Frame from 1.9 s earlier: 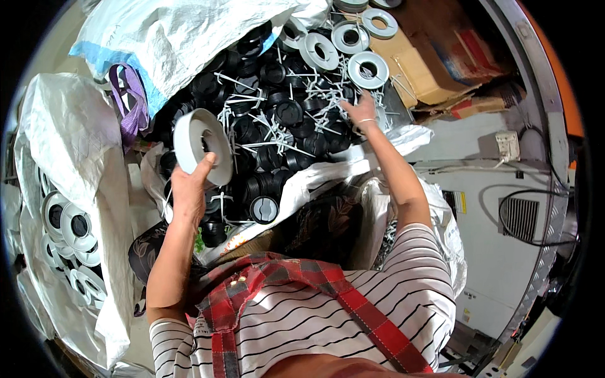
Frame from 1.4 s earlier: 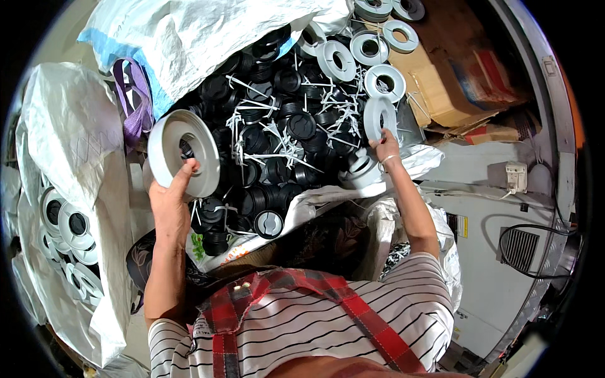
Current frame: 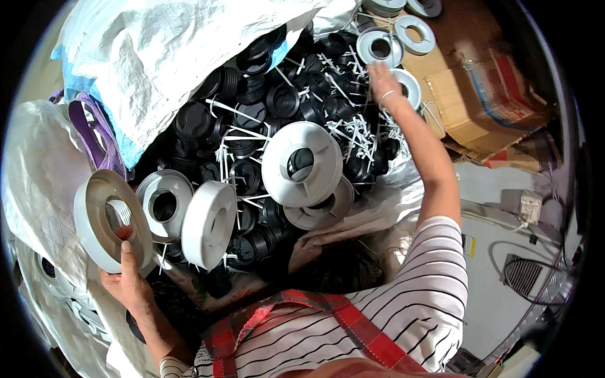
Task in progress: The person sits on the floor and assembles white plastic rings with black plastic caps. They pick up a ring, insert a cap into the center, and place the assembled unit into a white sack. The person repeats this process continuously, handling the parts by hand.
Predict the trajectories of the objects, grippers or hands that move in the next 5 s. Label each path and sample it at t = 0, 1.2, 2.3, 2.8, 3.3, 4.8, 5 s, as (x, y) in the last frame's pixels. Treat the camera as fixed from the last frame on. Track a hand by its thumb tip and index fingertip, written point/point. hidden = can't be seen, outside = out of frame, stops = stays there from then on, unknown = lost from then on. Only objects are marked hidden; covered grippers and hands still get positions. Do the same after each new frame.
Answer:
white plastic ring: (113, 222) (142, 191) (175, 195) (186, 223) (194, 231) (73, 284) (73, 284)
white plastic ring: hidden (160, 206) (160, 206) (160, 206) (160, 206) (162, 221) (152, 233)
black plastic cap: hidden (244, 82) (186, 196) (200, 239) (194, 243) hidden (74, 283)
left hand: (125, 244)/(117, 231) (119, 276)/(115, 262) (128, 330)/(137, 302) (154, 356)/(165, 332) (131, 317)/(149, 305) (173, 242)/(173, 225) (178, 251)/(161, 230)
right hand: (373, 84)/(368, 66) (223, 107)/(245, 84) (165, 315)/(151, 260) (212, 341)/(160, 352) (201, 337)/(166, 346) (193, 158)/(168, 143) (191, 172)/(184, 126)

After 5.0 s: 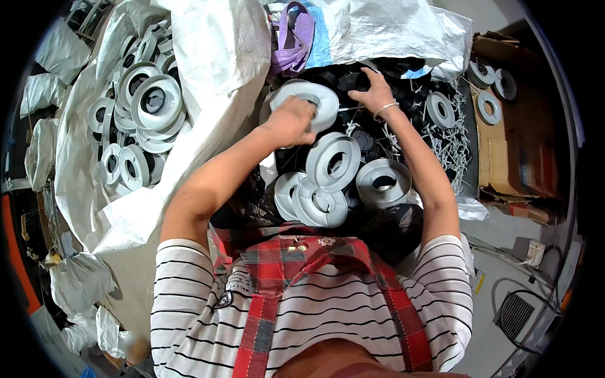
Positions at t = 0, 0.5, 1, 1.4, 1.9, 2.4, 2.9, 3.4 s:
white plastic ring: (305, 106) (318, 138) (311, 146) (307, 138) (315, 159) (321, 159) (313, 134) hidden
black plastic cap: (361, 82) (333, 141) (330, 149) (328, 139) (333, 155) hidden hidden hidden
left hand: (310, 131)/(308, 111) (308, 122)/(318, 125) (308, 142)/(318, 137) (315, 158)/(315, 147) (314, 159)/(322, 149) (339, 178)/(316, 124) (321, 167)/(303, 124) (270, 80)/(260, 69)
right hand: (351, 94)/(360, 69) (337, 160)/(323, 123) (335, 169)/(325, 128) (324, 164)/(332, 118) (329, 176)/(330, 133) (315, 125)/(324, 80) (370, 84)/(374, 75) (338, 87)/(344, 72)

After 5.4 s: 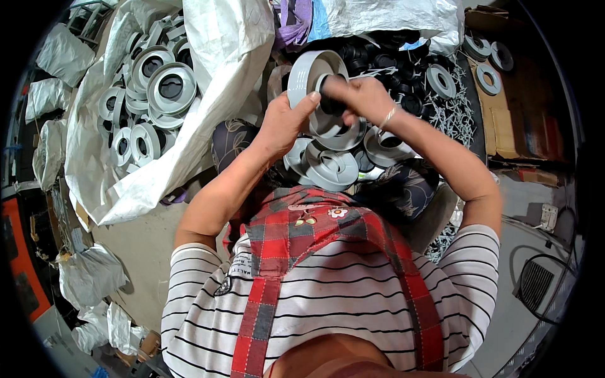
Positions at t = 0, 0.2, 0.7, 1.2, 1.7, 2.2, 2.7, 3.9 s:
white plastic ring: (317, 92) (204, 13) hidden hidden hidden hidden hidden hidden
white plastic ring: (339, 132) (339, 132) (334, 104) (324, 84) (321, 102) (235, 50) hidden hidden
white plastic ring: (330, 165) (330, 165) (330, 165) (330, 165) (330, 165) (330, 165) (334, 147) (316, 121)
black plastic cap: hidden hidden hidden (342, 80) (341, 99) hidden hidden hidden
left hand: (314, 91)/(316, 96) (243, 20)/(193, 15) (329, 95)/(330, 96) (325, 75)/(330, 78) (320, 94)/(332, 97) (273, 47)/(212, 31) (309, 161)/(330, 143) (308, 100)/(318, 109)
right hand: (336, 95)/(340, 95) (347, 91)/(364, 92) (365, 87)/(370, 94) (354, 92)/(354, 84) (341, 115)/(341, 80) (336, 125)/(327, 112) (332, 121)/(329, 105) (336, 136)/(320, 100)

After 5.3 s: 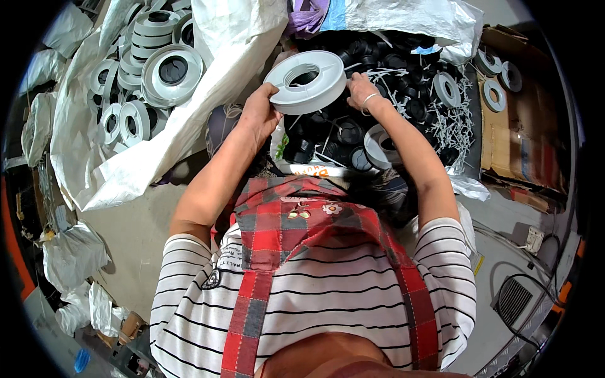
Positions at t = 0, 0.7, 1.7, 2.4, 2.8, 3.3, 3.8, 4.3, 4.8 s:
white plastic ring: (381, 146) (381, 146) (381, 146) (381, 146) (379, 132) (333, 93) (363, 99) (364, 102) outside
white plastic ring: (304, 82) (312, 95) (325, 97) (323, 72) (174, 15) hidden hidden hidden hidden
black plastic cap: hidden (331, 93) (342, 99) (348, 85) hidden hidden hidden hidden hidden
black plastic cap: hidden hidden hidden hidden hidden (411, 97) (374, 103) (373, 97) hidden
left hand: (281, 90)/(286, 86) (317, 96)/(321, 94) (325, 111)/(328, 98) (327, 106)/(318, 87) (332, 89)/(309, 73) (331, 85)/(331, 89) (355, 94)/(359, 94) (357, 106)/(361, 99) (278, 22)/(241, 2)
right hand: (351, 96)/(348, 87) (330, 102)/(336, 87) (342, 103)/(346, 114) (377, 84)/(366, 108) (390, 131)/(402, 125) (402, 114)/(407, 95) (367, 122)/(370, 81) (370, 105)/(373, 94) (415, 84)/(412, 89)

